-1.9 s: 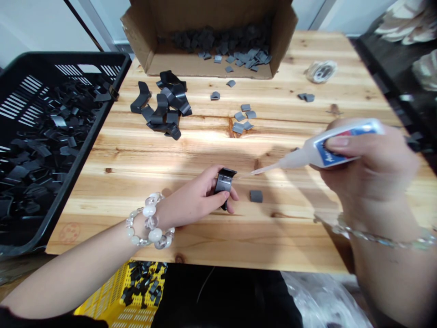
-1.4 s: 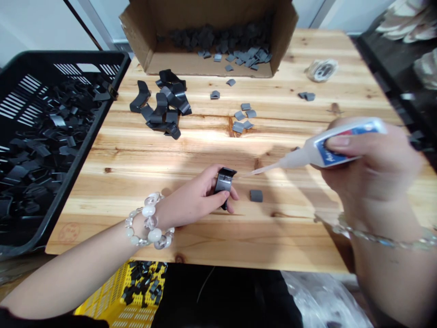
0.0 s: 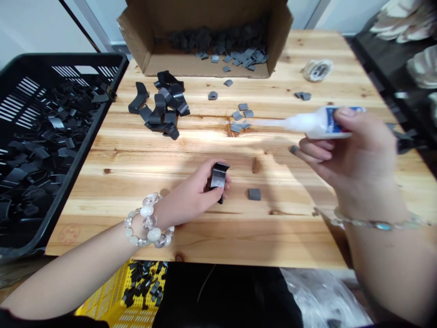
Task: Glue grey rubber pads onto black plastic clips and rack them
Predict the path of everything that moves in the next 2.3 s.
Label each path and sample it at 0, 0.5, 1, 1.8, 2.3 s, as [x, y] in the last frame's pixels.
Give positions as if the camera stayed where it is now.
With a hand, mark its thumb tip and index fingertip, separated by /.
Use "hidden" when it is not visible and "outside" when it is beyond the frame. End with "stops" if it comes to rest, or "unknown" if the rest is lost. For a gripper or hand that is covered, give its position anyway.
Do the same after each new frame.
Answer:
white glue bottle with long nozzle: [321, 123] [271, 132] [231, 167] [242, 164] [337, 116]
curved black plastic clip: [218, 179] [223, 179] [212, 179] [216, 192] [218, 182]
left hand: [224, 188]/[228, 166] [219, 177]/[228, 160] [234, 180]/[235, 155] [230, 174]/[222, 175] [208, 174]/[212, 173]
right hand: [331, 113]/[343, 134] [281, 127]/[277, 135] [250, 154]/[236, 181] [258, 149]/[240, 185] [349, 105]/[352, 118]

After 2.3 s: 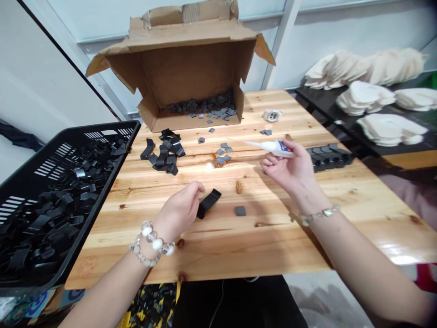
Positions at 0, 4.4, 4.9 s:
white glue bottle with long nozzle: [278, 149] hidden [259, 175]
curved black plastic clip: [208, 203] [230, 229] [226, 223]
left hand: [200, 198]/[203, 197] [226, 233]/[224, 223] [221, 211]/[220, 189]

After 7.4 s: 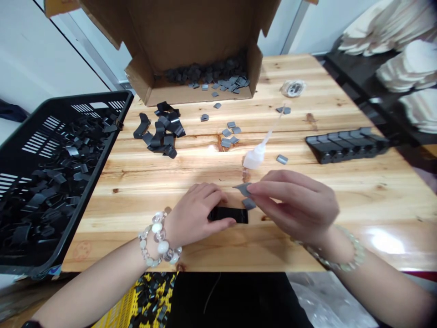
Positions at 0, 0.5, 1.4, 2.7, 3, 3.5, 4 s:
curved black plastic clip: [228, 215] [214, 196] [215, 191] [221, 195] [222, 195] [223, 195] [214, 186]
grey square rubber pad: [244, 190] [245, 199] [235, 178] [224, 187] [224, 188] [225, 188] [215, 175]
left hand: [235, 221]/[229, 203] [218, 200]/[213, 200] [216, 192]/[221, 187] [223, 199]/[228, 192] [223, 201]/[229, 193] [224, 202]/[229, 193] [216, 188]/[220, 183]
right hand: [250, 195]/[243, 197] [253, 199]/[249, 205] [237, 179]/[237, 173] [230, 187]/[239, 187] [231, 188]/[241, 187] [232, 188]/[237, 187] [216, 201]/[217, 208]

